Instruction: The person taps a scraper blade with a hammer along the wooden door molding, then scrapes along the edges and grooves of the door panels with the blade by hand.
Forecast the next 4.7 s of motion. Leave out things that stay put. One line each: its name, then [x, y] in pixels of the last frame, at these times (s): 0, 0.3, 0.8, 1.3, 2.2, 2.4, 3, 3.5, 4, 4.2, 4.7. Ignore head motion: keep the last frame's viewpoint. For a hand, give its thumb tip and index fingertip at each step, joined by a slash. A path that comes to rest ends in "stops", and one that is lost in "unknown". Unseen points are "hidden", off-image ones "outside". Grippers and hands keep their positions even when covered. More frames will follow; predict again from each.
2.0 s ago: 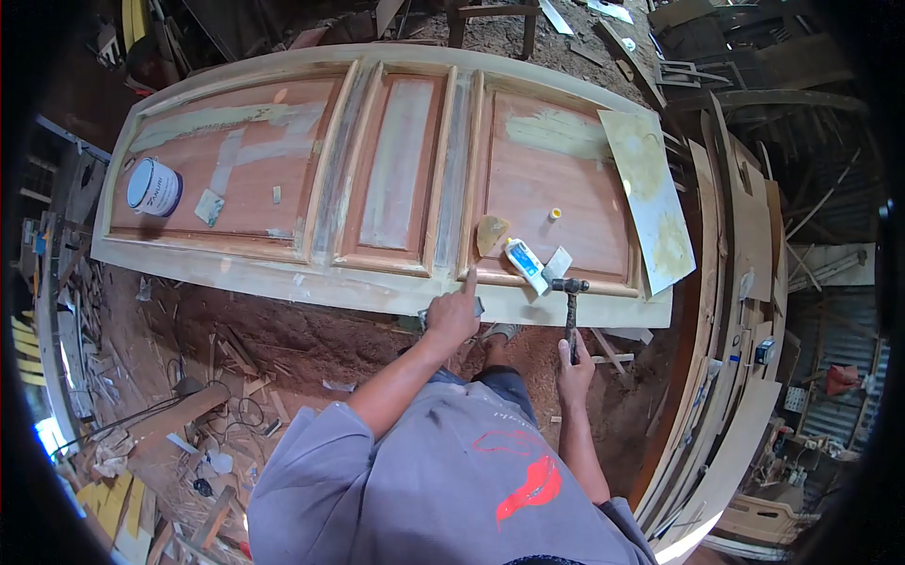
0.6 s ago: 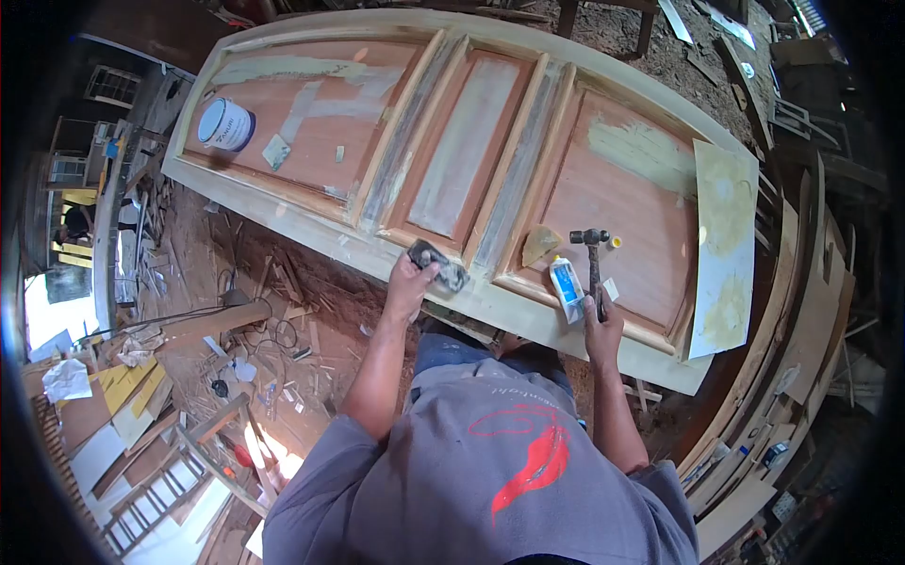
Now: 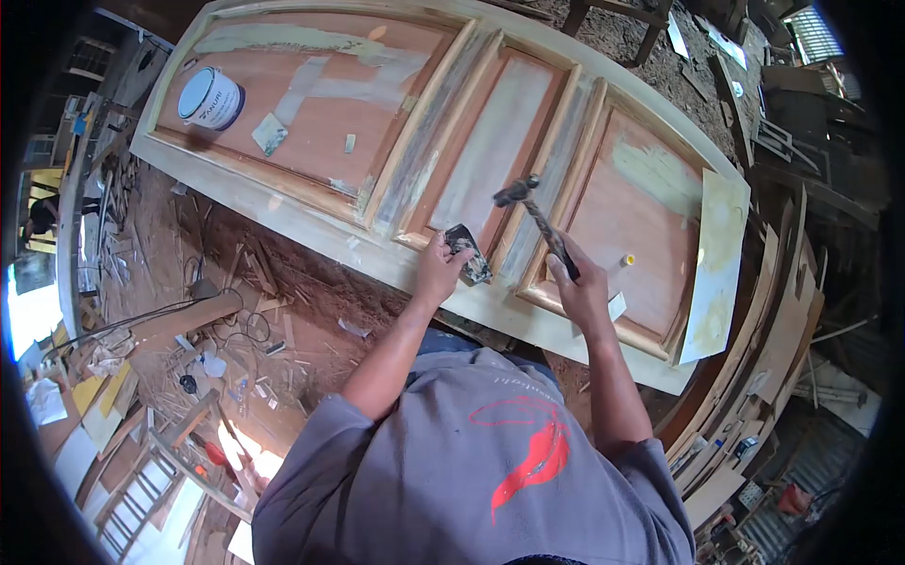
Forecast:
ball-peen hammer: [542, 223] [484, 223] [486, 227] [504, 233] [533, 237] [551, 242] [567, 267] [555, 266] [495, 233] [481, 223] [465, 189]
small metal hand plane (scraper): [468, 256] [470, 257] [471, 257] [480, 263] [460, 272] [460, 274] [475, 277] [386, 292] [380, 197] [395, 198] [403, 199]
left hand: [472, 251]/[461, 237] [476, 250]/[462, 240] [478, 252]/[465, 247] [482, 260]/[472, 253] [470, 265]/[459, 255] [487, 284]/[451, 264] [495, 285]/[461, 267] [391, 281]/[382, 273] [381, 191]/[381, 177] [398, 196]/[399, 183] [406, 198]/[409, 187]
right hand: [551, 260]/[559, 231] [512, 243]/[506, 214] [519, 247]/[508, 217] [539, 256]/[528, 224] [560, 271]/[561, 236] [567, 277]/[572, 244] [577, 302]/[586, 271] [568, 299]/[574, 271] [497, 263]/[515, 241] [477, 254]/[499, 234] [466, 222]/[484, 196]

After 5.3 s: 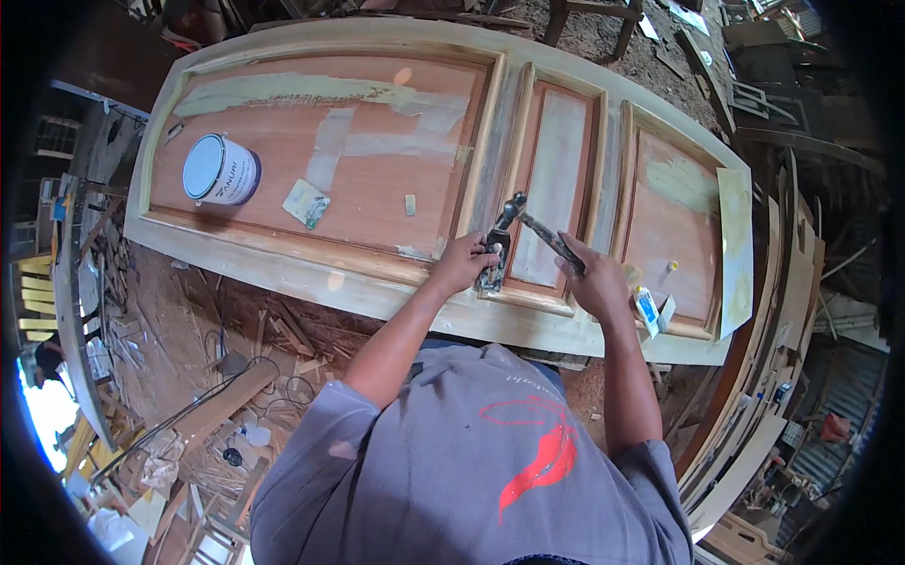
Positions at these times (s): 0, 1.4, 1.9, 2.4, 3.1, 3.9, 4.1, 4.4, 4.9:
ball-peen hammer: [546, 236] [545, 231] [546, 226] [549, 228] [561, 235] [555, 236] [544, 235] [537, 231] [520, 232]
right hand: [562, 259]/[567, 233] [562, 256]/[561, 232] [559, 253]/[564, 229] [560, 260]/[565, 236] [572, 266]/[579, 240] [565, 265]/[568, 238] [561, 259]/[561, 233] [554, 260]/[554, 233] [541, 258]/[537, 231]

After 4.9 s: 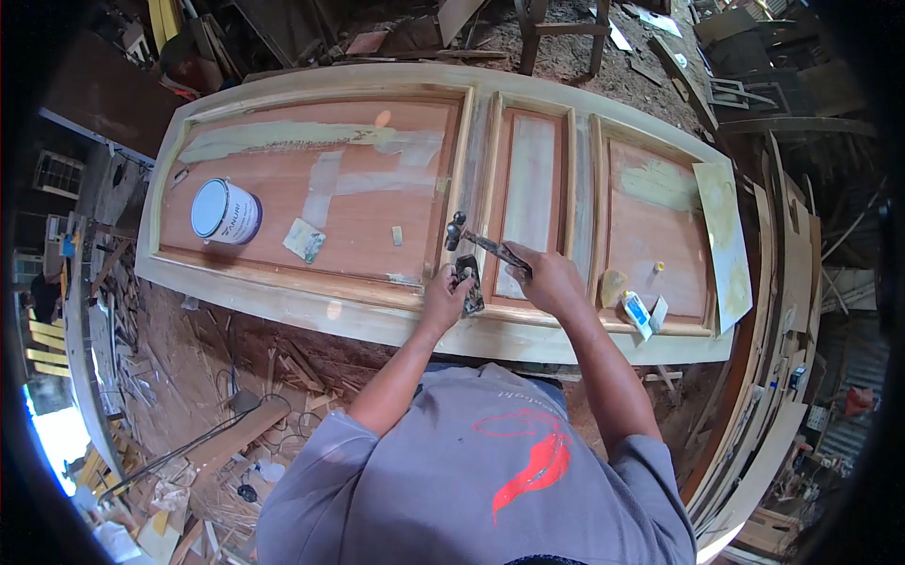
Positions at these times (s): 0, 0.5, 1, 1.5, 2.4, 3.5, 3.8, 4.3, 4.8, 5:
ball-peen hammer: [492, 247] [487, 251] [561, 262] [572, 273] [528, 252] [517, 237] [507, 235] [509, 235] [504, 245] [511, 246]
small metal hand plane (scraper): [468, 284] [462, 292] [455, 291] [448, 278] [465, 277] [472, 277] stops
left hand: [471, 282]/[465, 278] [462, 285]/[459, 282] [481, 313]/[443, 281] [462, 287]/[446, 268] [480, 277]/[463, 262] stops
right hand: [514, 269]/[508, 245] [511, 274]/[508, 249] [568, 289]/[577, 266] [576, 301]/[585, 280] [538, 278]/[545, 253] [534, 260]/[535, 237] [528, 259]/[523, 238] stops

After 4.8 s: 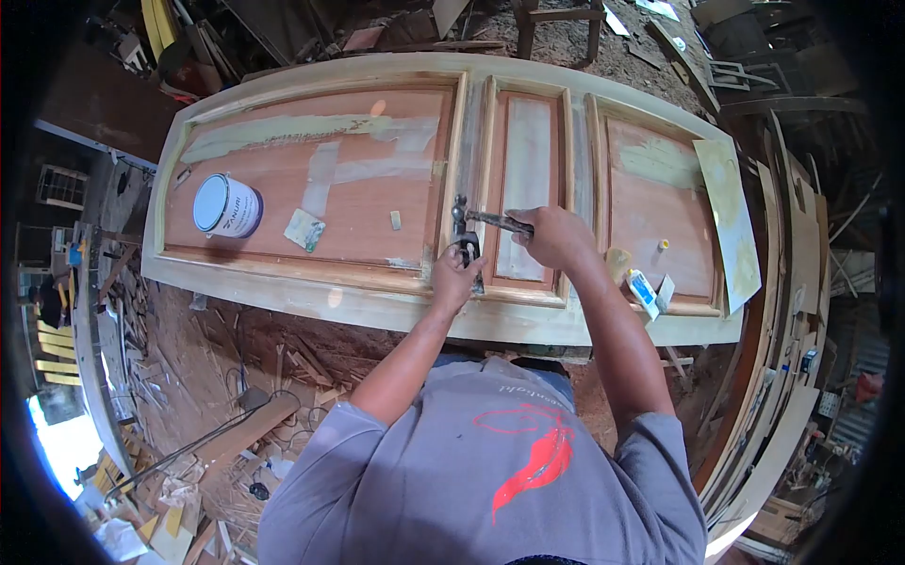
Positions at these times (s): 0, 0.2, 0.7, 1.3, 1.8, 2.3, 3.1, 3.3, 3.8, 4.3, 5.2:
ball-peen hammer: [499, 220] [506, 222] [511, 224] [539, 211] [565, 251] [536, 246] [554, 251] [583, 256] [620, 266] [630, 289] [595, 292]
small metal hand plane (scraper): [471, 261] [472, 261] [472, 264] [453, 270] [458, 326] [460, 265] [462, 283] [447, 282] [469, 324] [537, 326] [518, 303]
left hand: [487, 262]/[467, 245] [484, 259]/[463, 243] [487, 263]/[465, 246] [466, 268]/[452, 255] [464, 338]/[465, 309] [472, 254]/[464, 259] [468, 294]/[453, 276] [456, 291]/[443, 279] [466, 335]/[479, 295] [543, 337]/[558, 314] [530, 316]/[530, 293]
right hand: [522, 235]/[514, 213] [526, 232]/[518, 211] [530, 237]/[524, 218] [551, 236]/[553, 211] [575, 277]/[583, 256] [554, 271]/[562, 250] [564, 281]/[571, 261] [584, 288]/[595, 267] [604, 295]/[612, 277] [611, 319]/[618, 307] [542, 318]/[537, 298]

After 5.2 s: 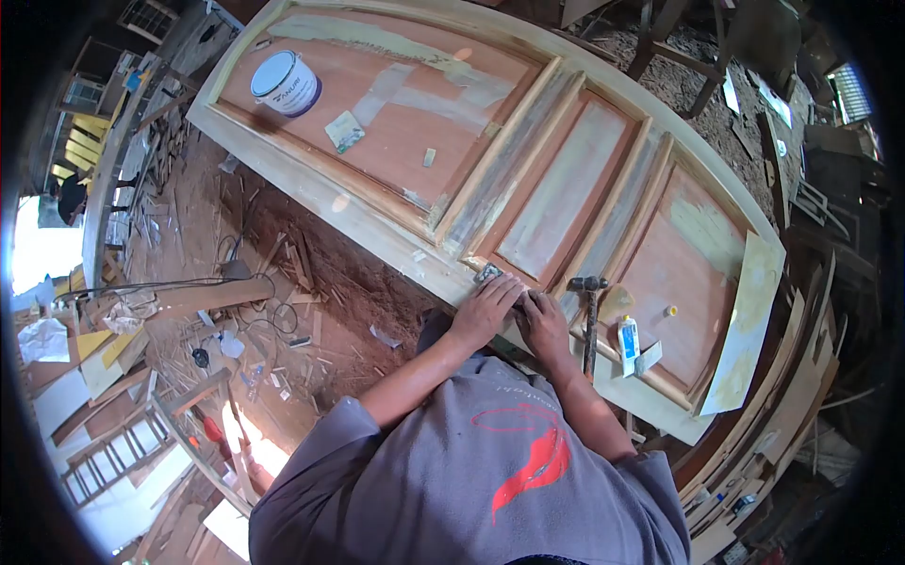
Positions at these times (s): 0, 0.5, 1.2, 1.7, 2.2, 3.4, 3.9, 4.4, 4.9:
ball-peen hammer: [591, 325] [591, 325] [591, 325] [591, 325] [591, 325] [573, 268] [502, 169] [517, 183] [521, 190]
small metal hand plane (scraper): [502, 287] [488, 276] [487, 277] [512, 287] [507, 274] [482, 237] stops
left hand: [507, 305]/[518, 283] [493, 295]/[503, 273] [486, 298]/[499, 277] [446, 280]/[436, 262] [477, 289]/[474, 271] [481, 244]/[486, 231] [481, 241]/[489, 232] [482, 235]/[481, 228] [477, 242]/[482, 233]
right hand: [519, 314]/[522, 292] [502, 302]/[505, 286] [500, 305]/[503, 290] [531, 291]/[528, 278] [514, 269]/[516, 249] [579, 284]/[590, 272] [529, 213]/[536, 198] [533, 219]/[539, 201] [532, 208]/[535, 190]

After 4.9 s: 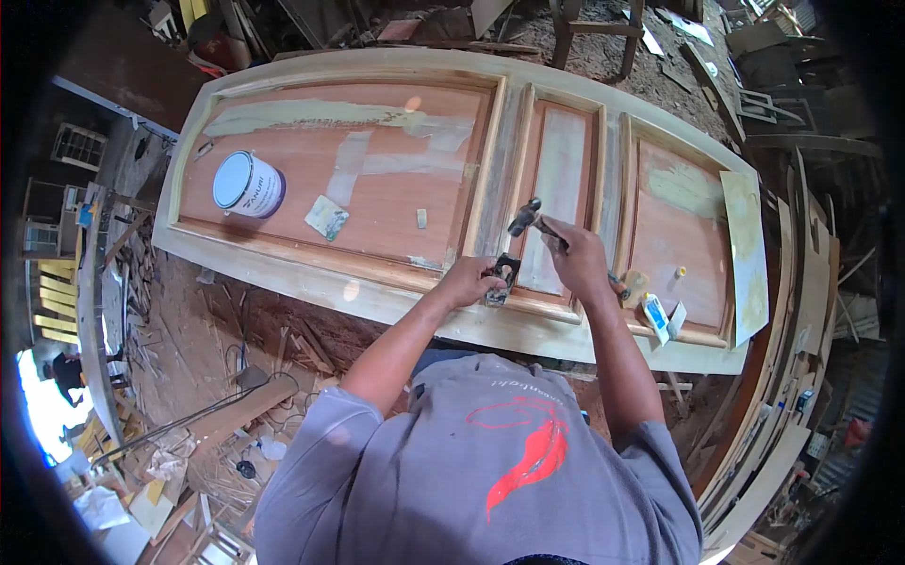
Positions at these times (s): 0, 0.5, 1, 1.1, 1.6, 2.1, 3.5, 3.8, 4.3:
ball-peen hammer: [563, 246] [560, 262] [554, 268] [551, 276] [555, 293] [559, 301] [562, 328] [564, 320] [565, 340]
small metal hand plane (scraper): [501, 280] [500, 277] [500, 281] [500, 283] [501, 285] [490, 283] [497, 295] [498, 291] [495, 302]
left hand: [501, 285]/[501, 274] [501, 283]/[497, 274] [501, 286]/[499, 275] [499, 288]/[497, 277] [493, 289]/[502, 276] [487, 286]/[496, 275] [489, 301]/[500, 291] [494, 297]/[502, 283] [496, 304]/[499, 295]
right hand: [546, 240]/[543, 222] [544, 241]/[539, 223] [541, 248]/[535, 230] [539, 257]/[532, 240] [539, 269]/[532, 249] [551, 273]/[548, 253] [541, 296]/[535, 277] [543, 287]/[540, 269] [541, 304]/[534, 284]

